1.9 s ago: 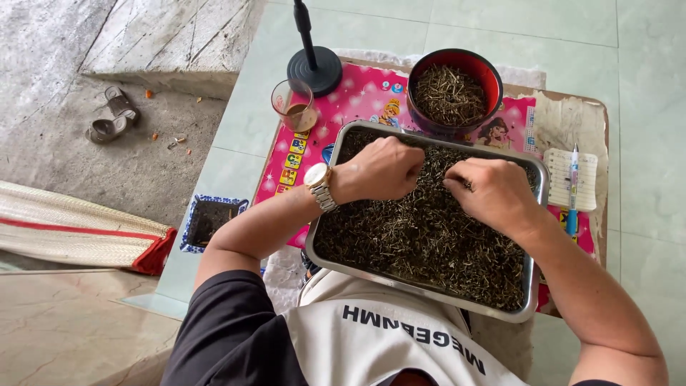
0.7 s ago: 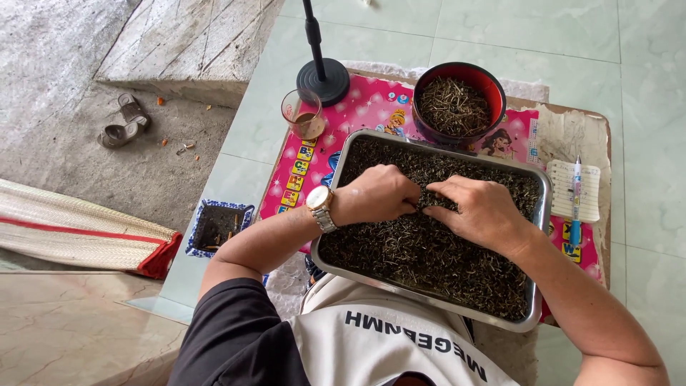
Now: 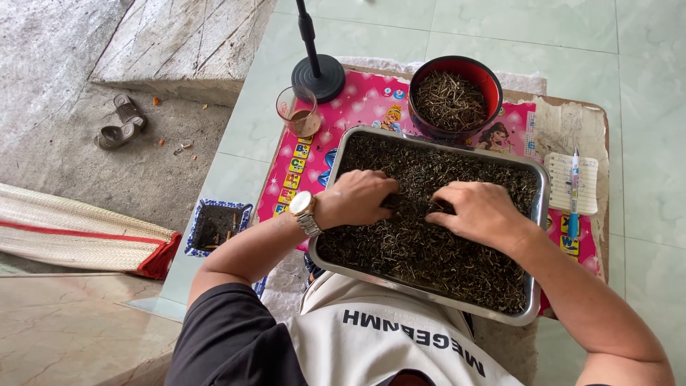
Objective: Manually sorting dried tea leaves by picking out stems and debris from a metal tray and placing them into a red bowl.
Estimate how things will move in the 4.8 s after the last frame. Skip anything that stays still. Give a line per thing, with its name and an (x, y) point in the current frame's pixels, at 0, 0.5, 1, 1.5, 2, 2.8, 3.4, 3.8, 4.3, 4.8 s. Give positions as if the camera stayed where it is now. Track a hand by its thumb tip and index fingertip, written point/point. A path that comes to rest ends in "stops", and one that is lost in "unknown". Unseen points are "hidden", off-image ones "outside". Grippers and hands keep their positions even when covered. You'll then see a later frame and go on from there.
left hand: (390, 211)/(393, 194) (409, 195)/(406, 195) (391, 206)/(386, 198) (410, 207)/(404, 200) (426, 165)/(421, 168) (371, 235)/(386, 176) (393, 175)/(398, 171) (405, 158)/(400, 155) (406, 166)/(404, 163) (438, 104)/(435, 118)
right hand: (429, 212)/(435, 201) (443, 198)/(440, 194) (446, 202)/(440, 200) (431, 205)/(423, 200) (452, 192)/(446, 181) (463, 266)/(474, 204) (464, 190)/(458, 173) (446, 182)/(450, 181) (442, 179)/(442, 177) (439, 174)/(444, 178)

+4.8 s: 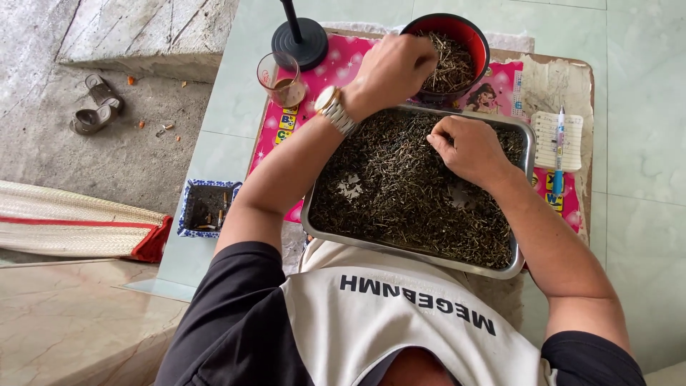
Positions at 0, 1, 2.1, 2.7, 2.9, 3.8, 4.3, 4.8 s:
pile of dried tea leaves: (413, 191) (413, 191) (417, 184) (415, 180) stops
left hand: (427, 63)/(424, 79) (431, 52)/(420, 74) (404, 161)/(416, 147) (404, 122)/(410, 129) (400, 120)/(395, 129) (399, 88)/(398, 94) (396, 150)/(404, 144) (381, 161)/(366, 165)
right hand: (429, 138)/(435, 142) (437, 131)/(439, 137) (438, 160)/(428, 140) (446, 150)/(443, 137) (445, 137)/(442, 127) (448, 93)/(448, 71) (423, 162)/(411, 136) (441, 193)/(439, 160)

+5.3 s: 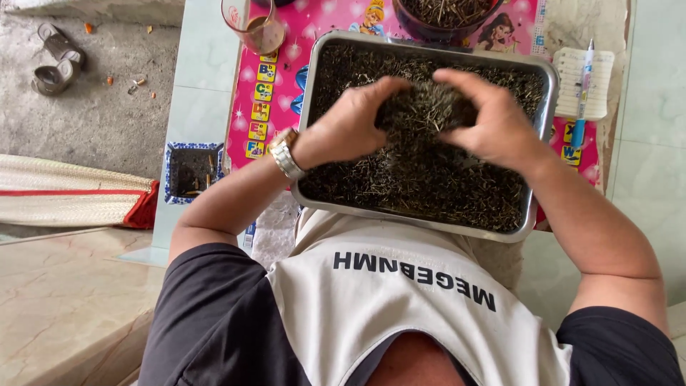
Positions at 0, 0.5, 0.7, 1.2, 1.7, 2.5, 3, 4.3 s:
pile of dried tea leaves: (423, 123) (409, 144) stops
left hand: (382, 132)/(410, 85) (369, 83)/(371, 95) (369, 71)/(364, 74) (382, 88)/(380, 83) (386, 98)/(385, 101) (421, 69)/(419, 60) (371, 122)/(370, 110) unknown
right hand: (441, 140)/(434, 80) (433, 126)/(433, 113) (400, 143)/(414, 134) (411, 136)/(416, 131) (414, 141)/(419, 134) (421, 148)/(423, 145) (432, 107)/(428, 105) (486, 181)/(487, 156)

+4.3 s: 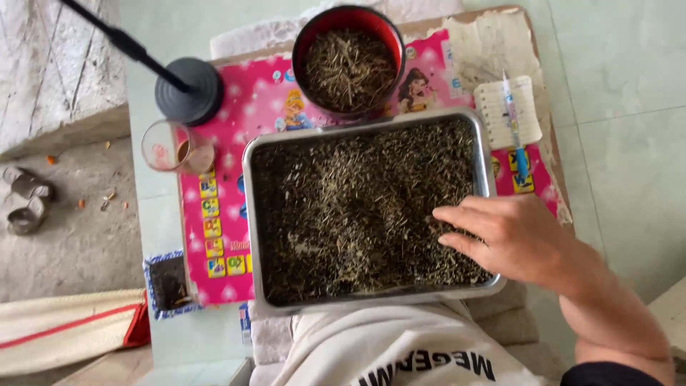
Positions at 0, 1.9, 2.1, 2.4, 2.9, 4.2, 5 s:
right hand: (443, 237)/(435, 214) (442, 152)/(443, 151) (430, 157)/(444, 165) (398, 142)/(397, 148) (392, 164)/(380, 161) (388, 148)/(382, 151) (377, 159)/(381, 155)

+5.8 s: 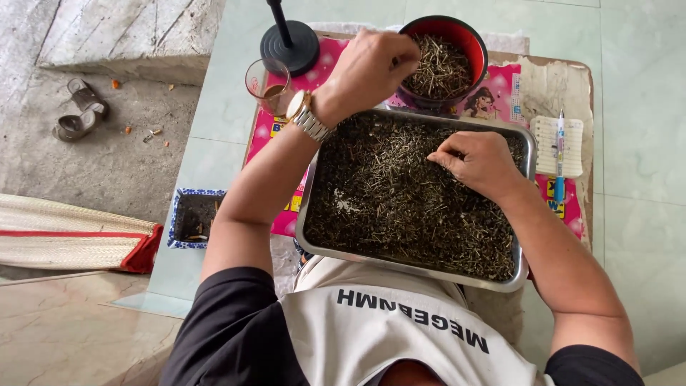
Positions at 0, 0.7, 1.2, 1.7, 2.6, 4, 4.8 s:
pile of dried tea leaves: (413, 198) (414, 185) (415, 195) stops
left hand: (409, 60)/(414, 69) (397, 188)/(402, 134) (375, 137)/(384, 139) (386, 144)/(380, 138) (407, 126)/(406, 125) (385, 155)/(383, 150) (379, 156)/(378, 152)
right hand: (430, 157)/(438, 156) (413, 190)/(426, 140) (456, 156)/(448, 139) (433, 145)/(435, 144) (447, 112)/(445, 108) (420, 142)/(419, 140) (415, 144)/(410, 142)

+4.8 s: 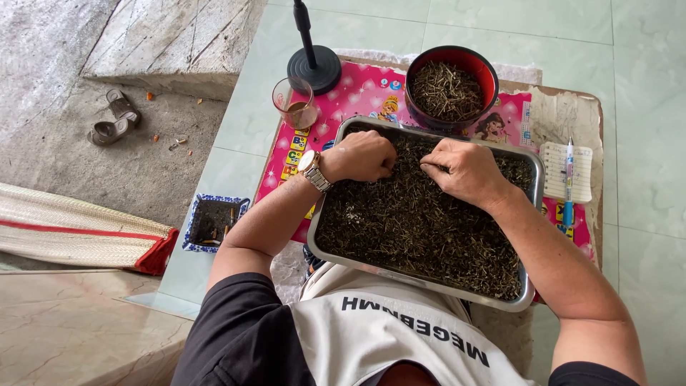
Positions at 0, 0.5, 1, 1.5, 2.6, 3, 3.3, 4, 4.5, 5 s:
left hand: (391, 176)/(390, 171) (396, 176)/(397, 170) (392, 179)/(389, 174) (425, 132)/(417, 139) (403, 177)/(393, 174) (393, 179)/(390, 180) (379, 153)/(383, 162) (412, 156)/(409, 153) (394, 179)/(394, 182) (432, 95)/(432, 109)
right hand: (425, 165)/(421, 164) (430, 159)/(422, 157) (444, 118)/(443, 90) (425, 183)/(424, 177) (429, 173)/(426, 170) (456, 118)/(452, 123) (442, 131)/(440, 127) (443, 201)/(445, 200) (441, 188)/(444, 188) (471, 79)/(469, 75)

